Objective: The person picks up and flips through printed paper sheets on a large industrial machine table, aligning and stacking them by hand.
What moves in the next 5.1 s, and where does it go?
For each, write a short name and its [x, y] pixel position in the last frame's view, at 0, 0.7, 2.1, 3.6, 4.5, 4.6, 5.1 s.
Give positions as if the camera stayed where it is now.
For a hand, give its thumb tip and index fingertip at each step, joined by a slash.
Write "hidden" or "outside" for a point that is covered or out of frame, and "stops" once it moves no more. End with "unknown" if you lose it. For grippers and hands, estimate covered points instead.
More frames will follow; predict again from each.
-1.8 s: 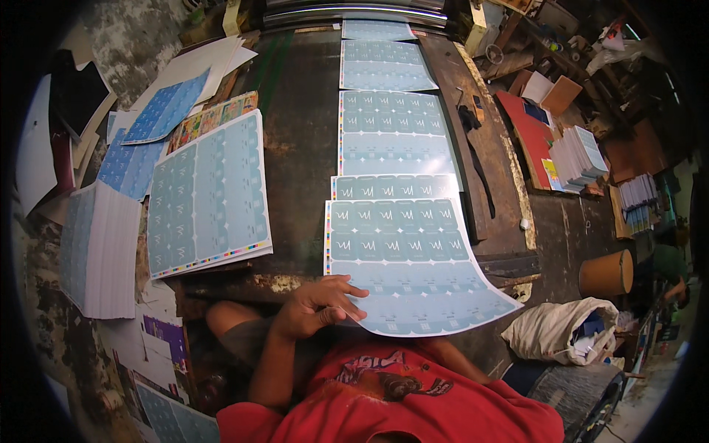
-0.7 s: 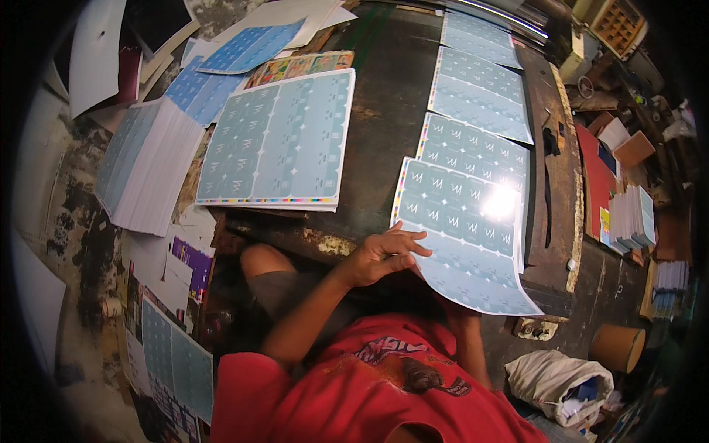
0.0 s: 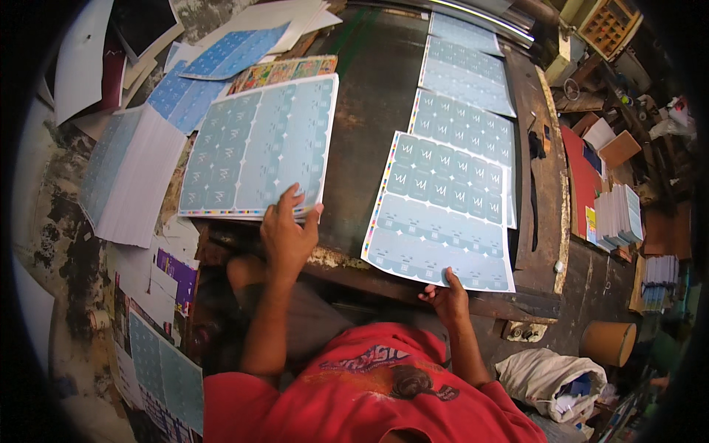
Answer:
light blue printed sheet: [443, 210] [461, 246] [499, 52] stops
light blue printed sheet: [261, 150] [269, 150] [396, 188] [477, 198] [497, 143] stops
light blue printed sheet: hidden hidden [245, 162] [267, 154] [455, 267] [460, 272] [458, 230]
left hand: [318, 209]/[298, 186] [307, 194]/[293, 176] [353, 272]/[351, 265] [298, 209]/[303, 200] [316, 225]/[309, 204] [316, 224]/[310, 205] [290, 208]/[296, 199]
right hand: [453, 268]/[436, 273] [452, 294]/[427, 299] [439, 255]/[416, 249] [449, 250]/[436, 245] [423, 314]/[410, 315] [426, 319]/[410, 322] [452, 283]/[425, 286]

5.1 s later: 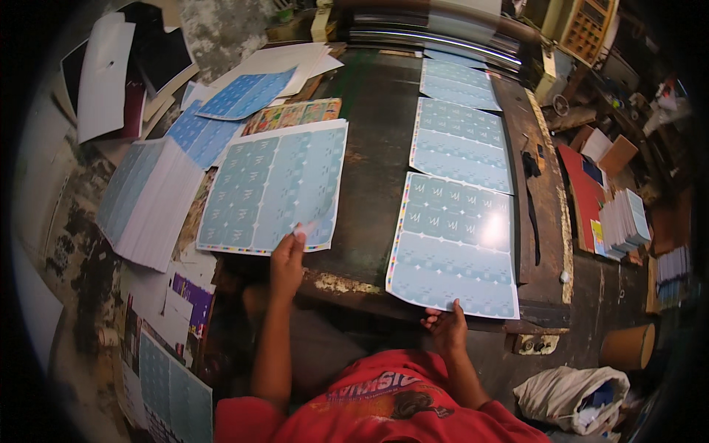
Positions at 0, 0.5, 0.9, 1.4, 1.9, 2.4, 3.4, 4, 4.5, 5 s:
light blue printed sheet: [454, 244] [455, 80] stops
light blue printed sheet: [275, 188] [394, 228] [440, 278] [451, 294] [452, 254] [440, 214] [451, 168] [479, 58] stops
light blue printed sheet: hidden [272, 188] [272, 188] [272, 188] [274, 185] [261, 180] [262, 185] [377, 198] [456, 240] [461, 197]
light blue printed sheet: hidden hidden hidden hidden hidden hidden hidden [247, 192] [247, 192] [274, 186]
left hand: [301, 236]/[306, 228] [374, 313]/[378, 307] [330, 258]/[318, 232] [327, 251]/[315, 231] [318, 237]/[311, 228] [292, 235]/[294, 232] [324, 246]/[317, 240] [363, 292]/[363, 288] [317, 252]/[312, 237] [287, 234]/[294, 230]
right hand: [458, 301]/[432, 307] [459, 296]/[445, 290] [452, 332]/[441, 333] [451, 353]/[435, 358] [468, 322]/[450, 324] [436, 264]/[423, 252] [423, 197]/[429, 182] [425, 266]/[409, 269] [439, 291]/[424, 295] [454, 241]/[439, 244]

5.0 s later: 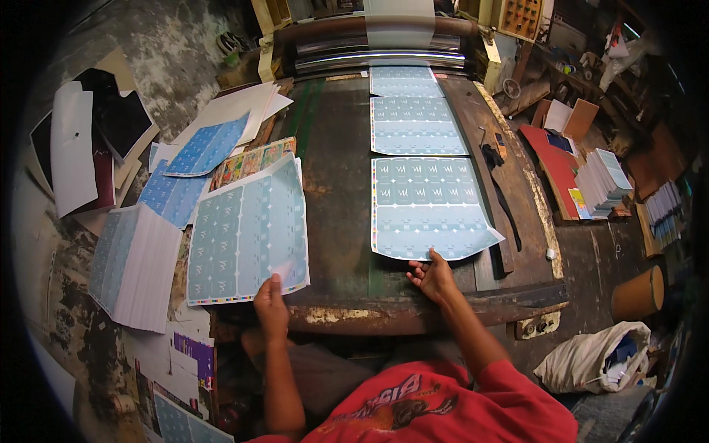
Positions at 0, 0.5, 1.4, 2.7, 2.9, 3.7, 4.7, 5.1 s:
light blue printed sheet: [430, 207] [406, 81] stops
light blue printed sheet: [248, 235] [331, 222] [435, 253] [419, 101] stops
light blue printed sheet: hidden [221, 247] [221, 247] [420, 264] [430, 279] [430, 229] [436, 162] [436, 162]
light blue printed sheet: hidden hidden hidden [250, 235] [250, 235] [247, 236] [429, 289] [443, 279]
left hand: [270, 276]/[277, 272] [336, 310]/[337, 308] [301, 288]/[298, 278] [323, 297]/[297, 265] [312, 292]/[298, 270] [301, 283]/[301, 276] [324, 296]/[300, 262] [299, 280]/[298, 267]
right hand: [434, 249]/[420, 255] [417, 262]/[399, 265] [439, 302]/[422, 312] [430, 317]/[421, 321] [434, 336]/[425, 341] [446, 284]/[437, 284] [439, 348]/[428, 354] [442, 336]/[427, 340]

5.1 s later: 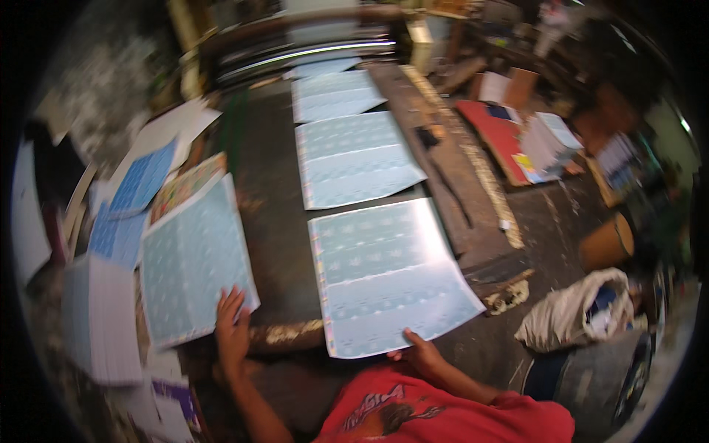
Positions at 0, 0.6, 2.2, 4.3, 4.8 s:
light blue printed sheet: [388, 277] [389, 233] [301, 107] stops
light blue printed sheet: [197, 266] [197, 265] [379, 261] [329, 175] [329, 175]
light blue printed sheet: hidden hidden [190, 273] [376, 272] [363, 246]
left hand: [245, 309]/[242, 295] [187, 311]/[196, 296] [250, 307]/[247, 297] [341, 337]/[346, 333] [337, 305]/[339, 287]
right hand: [405, 330]/[392, 336] [391, 284]/[378, 290] [409, 312]/[392, 318] unknown

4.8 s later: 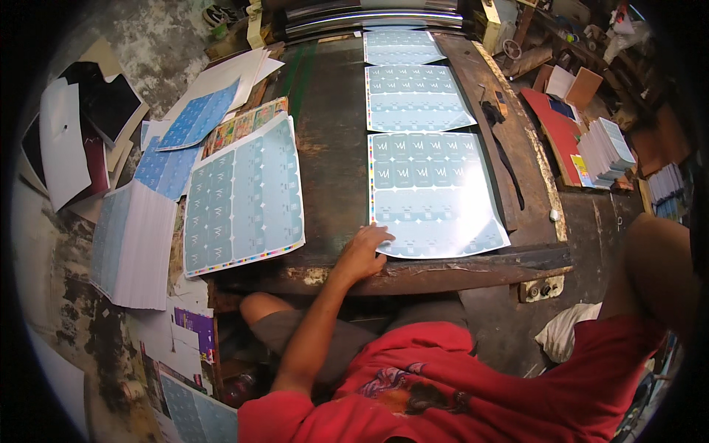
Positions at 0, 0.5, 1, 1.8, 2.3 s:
light blue printed sheet: [432, 194] [388, 82] stops
light blue printed sheet: [244, 199] [244, 199] [303, 189] [437, 215] [429, 177]
light blue printed sheet: hidden hidden [204, 205] [204, 205] [282, 184]
left hand: [386, 256]/[392, 238] [334, 264]/[298, 219] [333, 273]/[336, 267] [305, 248]/[299, 234] [316, 258]/[321, 255]

